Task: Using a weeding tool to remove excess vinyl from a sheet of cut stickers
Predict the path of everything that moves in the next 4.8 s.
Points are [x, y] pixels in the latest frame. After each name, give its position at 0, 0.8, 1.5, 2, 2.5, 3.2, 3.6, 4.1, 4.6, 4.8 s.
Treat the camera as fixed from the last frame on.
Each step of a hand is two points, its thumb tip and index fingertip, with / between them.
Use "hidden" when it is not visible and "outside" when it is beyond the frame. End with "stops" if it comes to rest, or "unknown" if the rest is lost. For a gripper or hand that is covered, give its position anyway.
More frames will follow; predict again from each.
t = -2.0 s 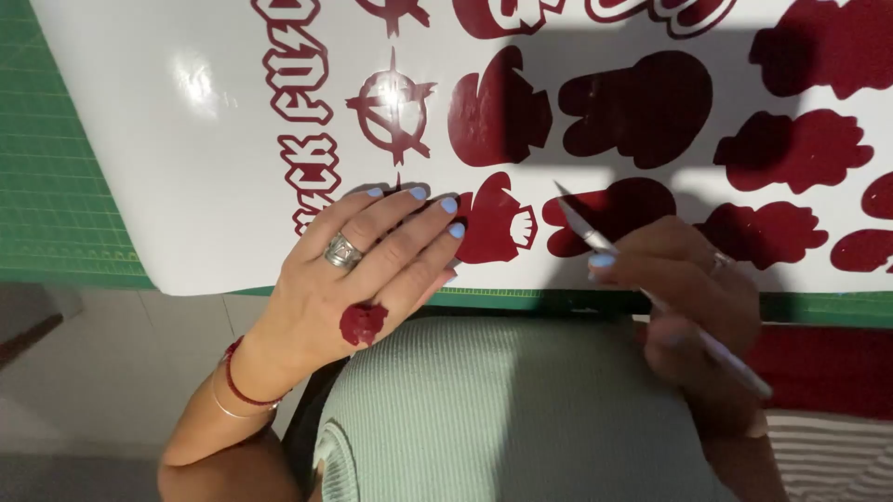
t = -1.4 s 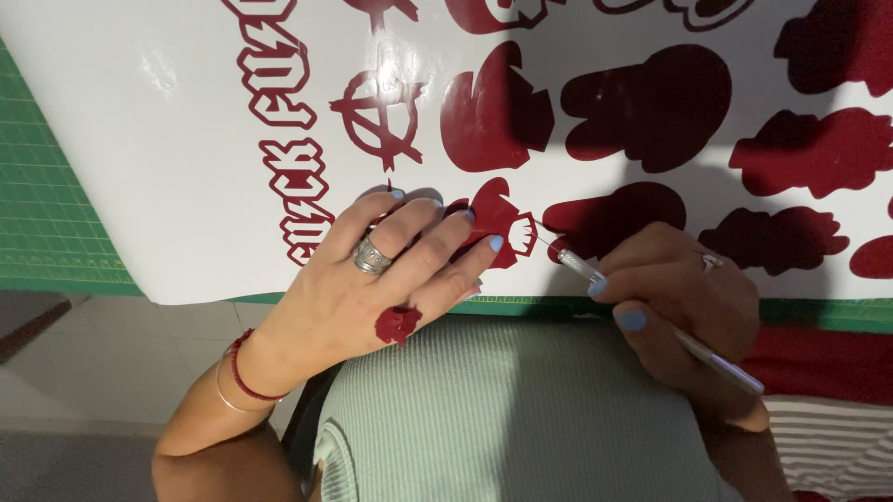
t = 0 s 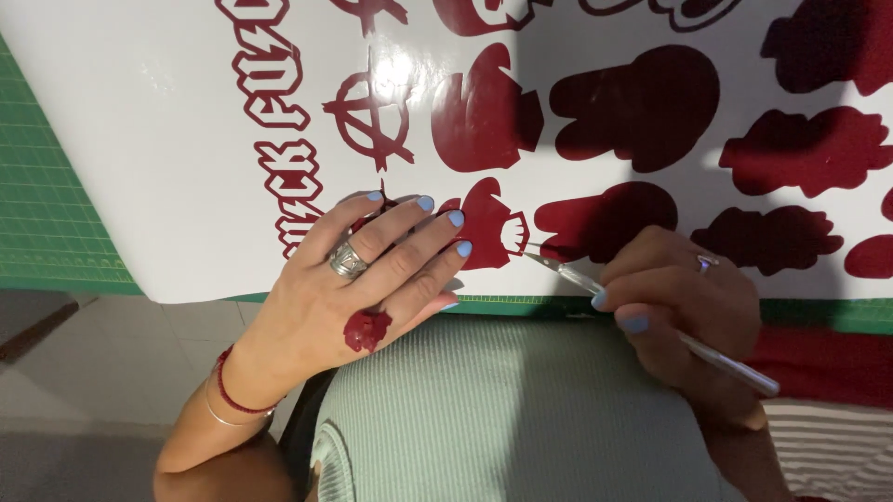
silver craft knife: [653, 319] [631, 322] [614, 319] [622, 324] [627, 325] [626, 328] [626, 328] [629, 312] [628, 280] [625, 292]
clump of dark red vinyl scraps: [366, 330] [364, 328] [370, 330] [408, 318] [390, 310] [349, 293] [320, 285] [297, 282] [343, 300] [352, 304]
left hand: [459, 286]/[463, 249] [455, 280]/[460, 248] [457, 269]/[459, 249] [471, 236]/[489, 250] [462, 226]/[481, 248] [431, 224]/[452, 240] [399, 207]/[440, 230] [407, 228]/[433, 224] [463, 323]/[502, 297] [457, 326]/[510, 295]
right hand: [624, 306]/[604, 303] [595, 299]/[590, 305] [569, 306]/[572, 303] [586, 311]/[578, 309] [592, 306]/[583, 306] [589, 309]/[580, 309] [591, 308]/[579, 309] [605, 319]/[591, 298] [558, 321]/[565, 285] [578, 314]/[570, 302]

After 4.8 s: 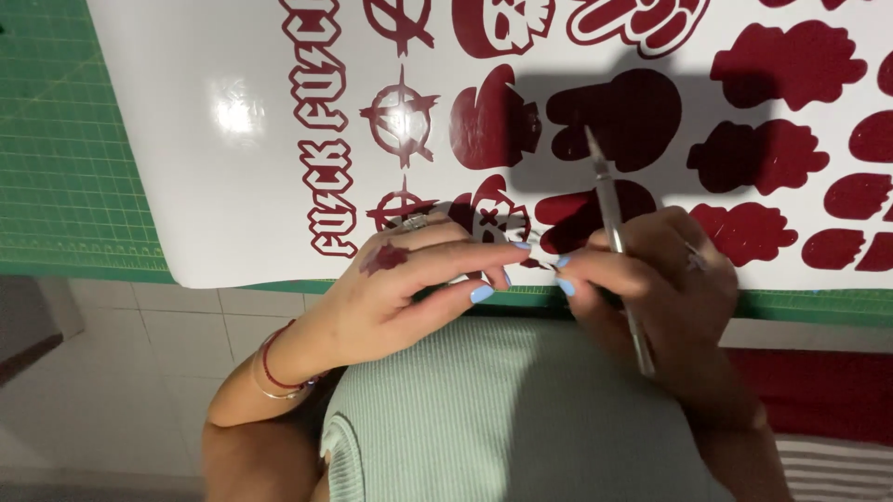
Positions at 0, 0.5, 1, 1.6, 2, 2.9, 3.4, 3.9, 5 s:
silver craft knife: [618, 251] [572, 300] [608, 259] [596, 239] [597, 242] [567, 287] stops
clump of dark red vinyl scraps: [386, 258] [517, 330] [400, 327] [363, 297] [370, 288] [370, 298] [378, 292] [381, 294] [378, 284]
left hand: [476, 279]/[522, 250] [548, 317]/[537, 313] [486, 296]/[506, 280] [442, 252]/[441, 224] [441, 231]/[447, 211] [438, 229]/[447, 225] [447, 230]/[453, 223] [445, 229]/[453, 224] [436, 218]/[456, 221]
right hand: [579, 271]/[572, 267] [511, 350]/[524, 321] [609, 326]/[576, 264] [603, 284]/[571, 245] [609, 288]/[567, 257] [549, 290]/[539, 287] [537, 291]/[532, 287] stops

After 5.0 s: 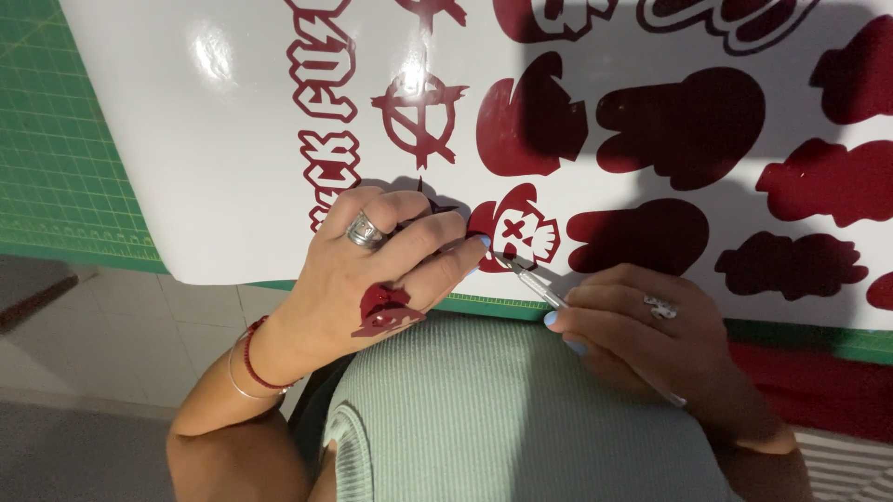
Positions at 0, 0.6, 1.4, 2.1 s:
silver craft knife: [589, 328] [621, 326] [618, 296] [717, 326]
clump of dark red vinyl scraps: [385, 310] [401, 297] [352, 275] [252, 241]
left hand: [454, 237]/[477, 240] [471, 217]/[479, 233] [467, 230]/[463, 227] [385, 171]/[409, 168]
right hand: [567, 330]/[560, 319] [614, 331]/[589, 322] [609, 299]/[583, 278] [683, 334]/[667, 283]

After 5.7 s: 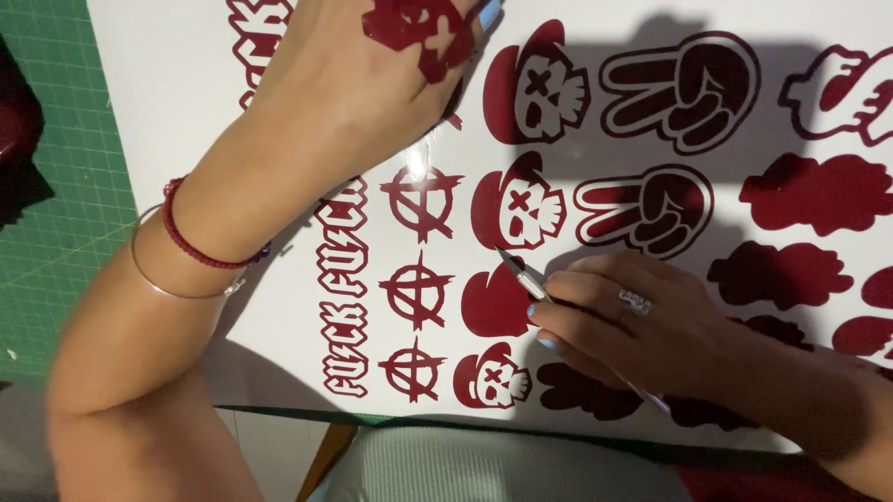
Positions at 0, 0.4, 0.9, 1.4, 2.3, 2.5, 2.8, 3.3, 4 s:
silver craft knife: [583, 330] [587, 333] [587, 330] [584, 331] [587, 322] [587, 315] stops
clump of dark red vinyl scraps: hidden outside hidden hidden hidden hidden hidden hidden [458, 193]
right hand: [549, 325]/[542, 313] [552, 327]/[541, 311] [558, 327]/[543, 312] [553, 326]/[548, 316] [563, 317]/[546, 300] [564, 315]/[546, 294] [559, 302]/[539, 284] stops

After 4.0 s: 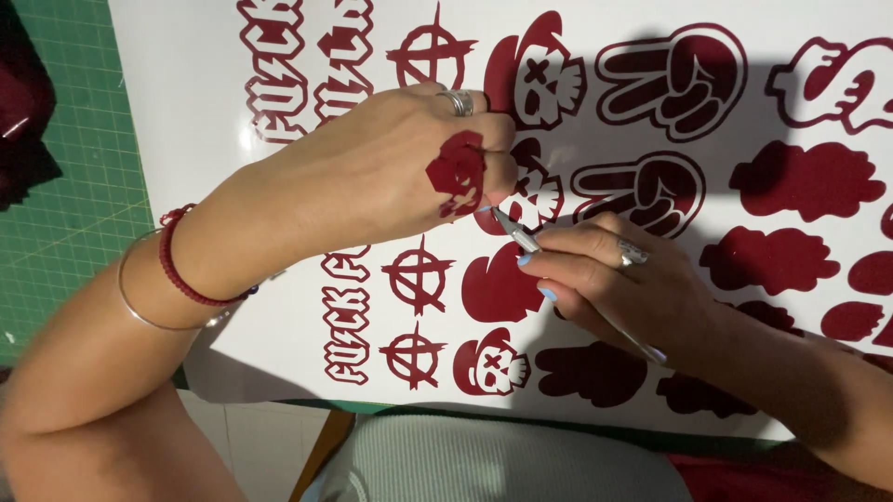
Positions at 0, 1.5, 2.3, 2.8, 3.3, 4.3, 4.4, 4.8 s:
silver craft knife: [578, 284] [654, 243] outside outside outside outside outside [691, 23]
clump of dark red vinyl scraps: [456, 170] outside outside outside outside outside outside outside
left hand: [483, 173]/[487, 189] outside outside outside outside outside outside outside
right hand: [549, 279]/[535, 264] [625, 244]/[579, 187] outside outside unknown

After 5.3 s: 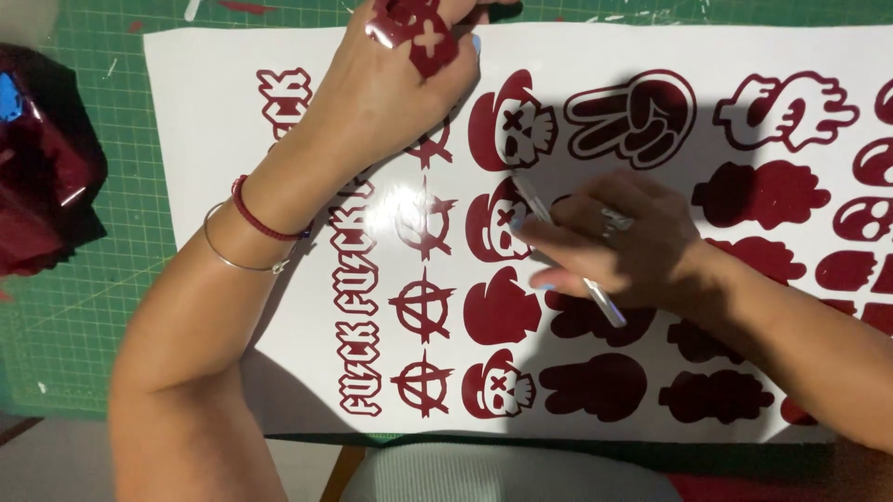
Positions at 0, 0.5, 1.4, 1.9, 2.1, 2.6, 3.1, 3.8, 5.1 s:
silver craft knife: [567, 248] [556, 250] [555, 235] [551, 222] [553, 218] [573, 206] [644, 121] [614, 66] [626, 111]
clump of dark red vinyl scraps: [414, 31] [412, 36] [421, 36] [444, 76] [442, 76] [422, 46] [401, 29] [395, 22] [396, 98]
left hand: [455, 37]/[506, 0] [453, 33]/[507, 0] [467, 48]/[504, 32] [485, 120]/[491, 130] [492, 121]/[491, 129] [489, 89]/[486, 94] [503, 86]/[526, 83] [529, 100]/[559, 63] [536, 136]/[437, 72]
right hand: [523, 279]/[532, 231] [539, 243]/[521, 239] [540, 243]/[529, 231] [537, 227]/[523, 220] [536, 228]/[522, 213] [555, 206]/[552, 209] [617, 134]/[594, 121] [559, 75]/[574, 74] [553, 133]/[531, 117]

